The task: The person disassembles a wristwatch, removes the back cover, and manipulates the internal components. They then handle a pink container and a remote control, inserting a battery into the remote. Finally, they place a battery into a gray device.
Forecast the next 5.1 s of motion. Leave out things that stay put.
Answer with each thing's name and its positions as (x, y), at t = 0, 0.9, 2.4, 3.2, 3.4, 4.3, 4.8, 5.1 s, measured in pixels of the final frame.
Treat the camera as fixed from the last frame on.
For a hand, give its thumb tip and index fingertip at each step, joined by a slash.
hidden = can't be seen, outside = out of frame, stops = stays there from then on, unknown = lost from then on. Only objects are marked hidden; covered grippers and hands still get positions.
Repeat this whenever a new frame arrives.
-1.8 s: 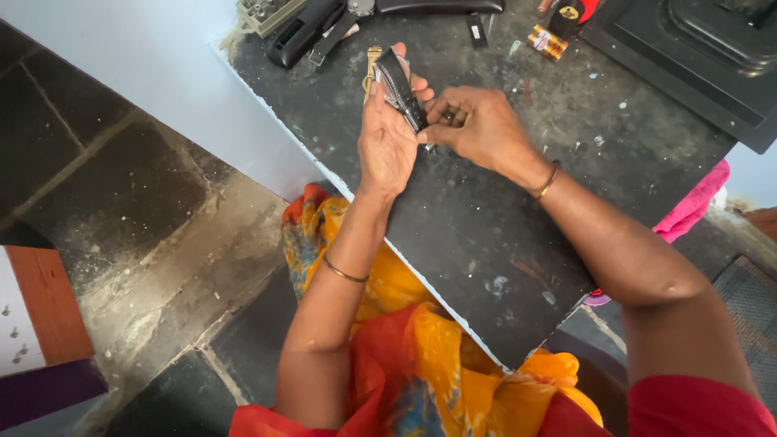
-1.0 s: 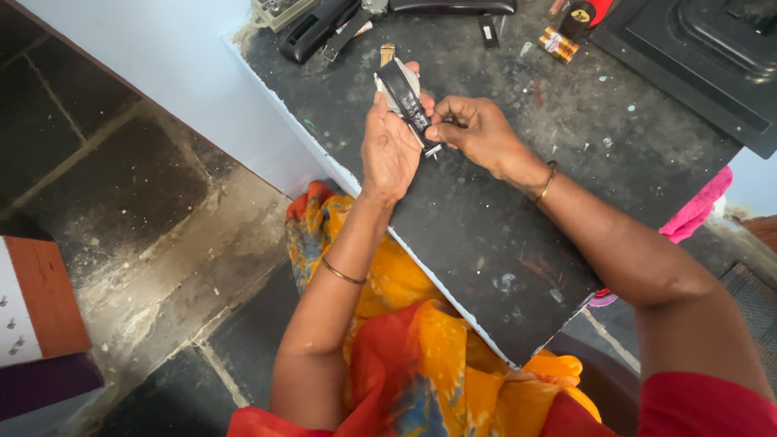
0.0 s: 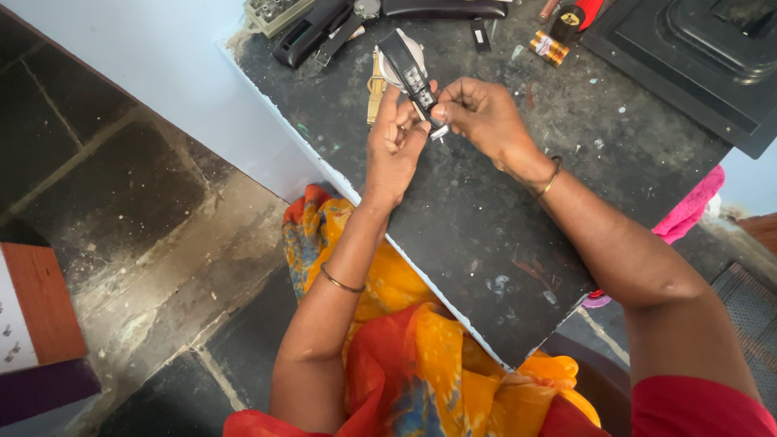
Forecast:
silver wristwatch with black leather strap: (403, 63) (416, 74) (455, 102) (455, 100) (448, 108) (425, 109) stops
left hand: (428, 124)/(403, 73) (433, 137)/(424, 90) (439, 146)/(437, 94) (445, 148)/(438, 91) (446, 139)/(430, 91) (432, 129)/(408, 81) (428, 122)/(415, 81) (430, 124)/(402, 70)
right hand: (433, 111)/(438, 109) (437, 106)/(446, 102) (475, 75)/(464, 59) (460, 89)/(458, 64) (452, 98)/(449, 70) (473, 73)/(472, 66) (452, 112)/(445, 105) (448, 113)/(443, 105)

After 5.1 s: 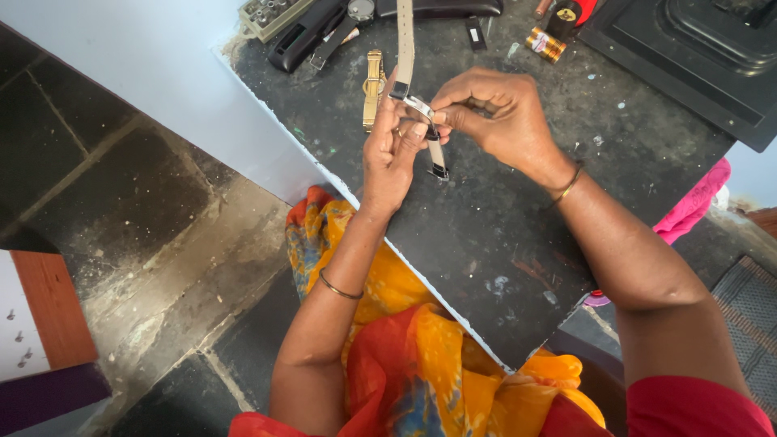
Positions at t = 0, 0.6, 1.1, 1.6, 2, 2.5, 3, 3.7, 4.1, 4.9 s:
silver wristwatch with black leather strap: (416, 110) (409, 121) stops
left hand: (423, 125)/(394, 71) (407, 121)/(409, 112) (387, 120)/(404, 113) (388, 119)/(401, 115) (388, 116)/(402, 109) (390, 118)/(403, 109) (438, 140)/(401, 97) (436, 136)/(407, 94) (439, 135)/(412, 98) (434, 139)/(409, 104)
right hand: (440, 114)/(435, 106) (440, 108)/(429, 104) (429, 128)/(424, 112) (433, 128)/(424, 112) (437, 127)/(424, 110) (435, 127)/(424, 111) (440, 128)/(426, 112) (440, 128)/(428, 111) (434, 129)/(430, 113) (441, 120)/(430, 113)

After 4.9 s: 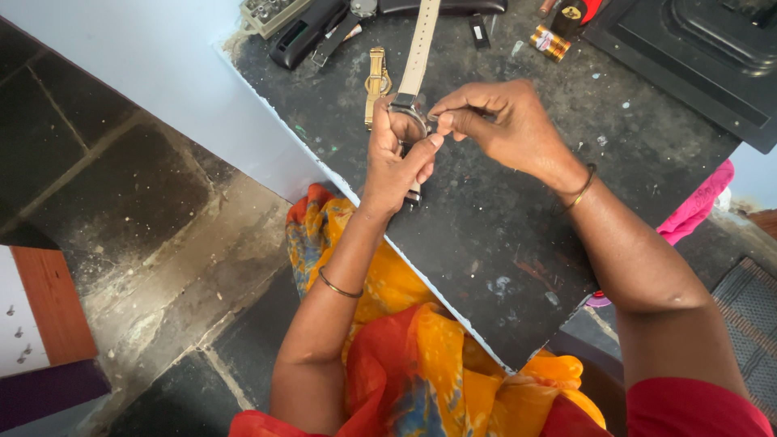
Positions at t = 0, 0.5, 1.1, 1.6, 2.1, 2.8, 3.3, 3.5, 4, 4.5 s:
small metal pry tool: (435, 119) (437, 114) (437, 115) (438, 115) (442, 112) (451, 116) (452, 114) (453, 108) (433, 118) (431, 120)
left hand: (437, 137)/(412, 102) (430, 130)/(410, 102) (421, 131)/(407, 94) (422, 127)/(406, 99) (427, 127)/(412, 100) (430, 131)/(417, 108) (428, 128)/(419, 107) (419, 124)/(411, 104) (401, 122)/(405, 103) (405, 121)/(407, 104)

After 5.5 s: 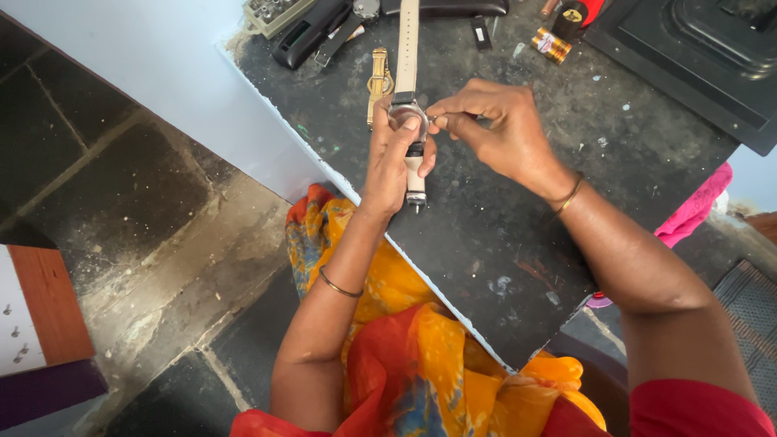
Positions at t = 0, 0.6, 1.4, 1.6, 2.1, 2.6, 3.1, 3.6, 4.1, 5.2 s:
silver wristwatch with black leather strap: (408, 121) (407, 120) (413, 127) (414, 130) (418, 123) (422, 110) stops
left hand: (413, 120)/(413, 102) (409, 119)/(411, 107) (415, 134)/(419, 134) (417, 136)/(423, 131) (404, 128)/(381, 102) (416, 132)/(385, 91) (427, 134)/(397, 88) stops
right hand: (442, 119)/(430, 109) (440, 118)/(430, 107) (458, 105)/(440, 115) (435, 146)/(431, 134) (434, 141)/(433, 121) (439, 126)/(438, 114) stops

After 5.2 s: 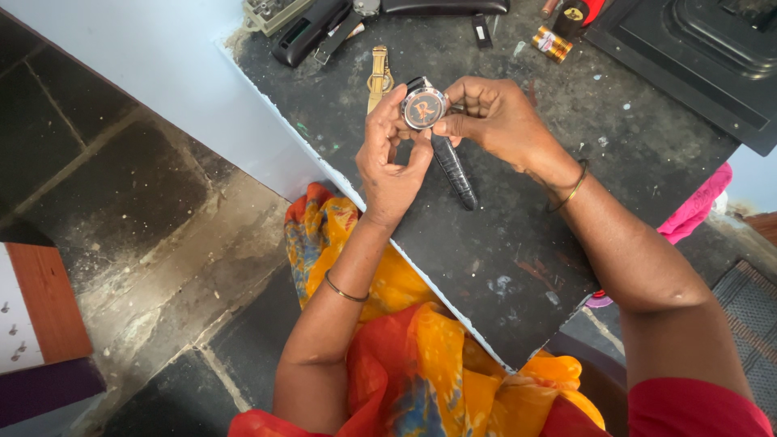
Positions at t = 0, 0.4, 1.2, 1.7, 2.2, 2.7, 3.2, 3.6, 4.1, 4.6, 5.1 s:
silver wristwatch with black leather strap: (422, 108) (422, 108) (425, 107) (426, 108) (424, 107) (425, 108) (422, 104) (417, 114) (405, 117) (416, 120) (414, 113)
left hand: (428, 133)/(401, 88) (428, 134)/(401, 88) (428, 134)/(401, 88) (430, 132)/(403, 88) (427, 132)/(400, 88) (409, 127)/(408, 91) (419, 133)/(419, 91) (412, 129)/(424, 99) (369, 108)/(412, 111) (394, 117)/(422, 105) (405, 119)/(418, 102)
right hand: (439, 125)/(437, 111) (439, 125)/(437, 112) (438, 126)/(436, 116) (437, 126)/(435, 116) (436, 127)/(434, 117) (438, 123)/(434, 117) (439, 121)/(435, 118) (439, 118)/(433, 119) (447, 106)/(446, 86) (444, 111)/(438, 99) (446, 105)/(442, 94)

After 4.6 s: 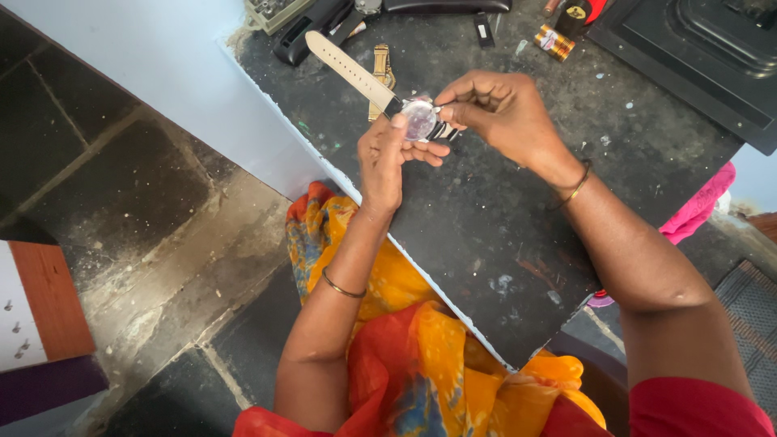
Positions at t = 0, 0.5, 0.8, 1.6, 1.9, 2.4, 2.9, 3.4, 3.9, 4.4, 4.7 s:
left hand: (395, 115)/(424, 104) (406, 118)/(419, 101) (404, 117)/(419, 102) (400, 115)/(420, 105) (397, 113)/(417, 106) (400, 113)/(419, 107) (402, 112)/(420, 107) (380, 106)/(416, 104) stops

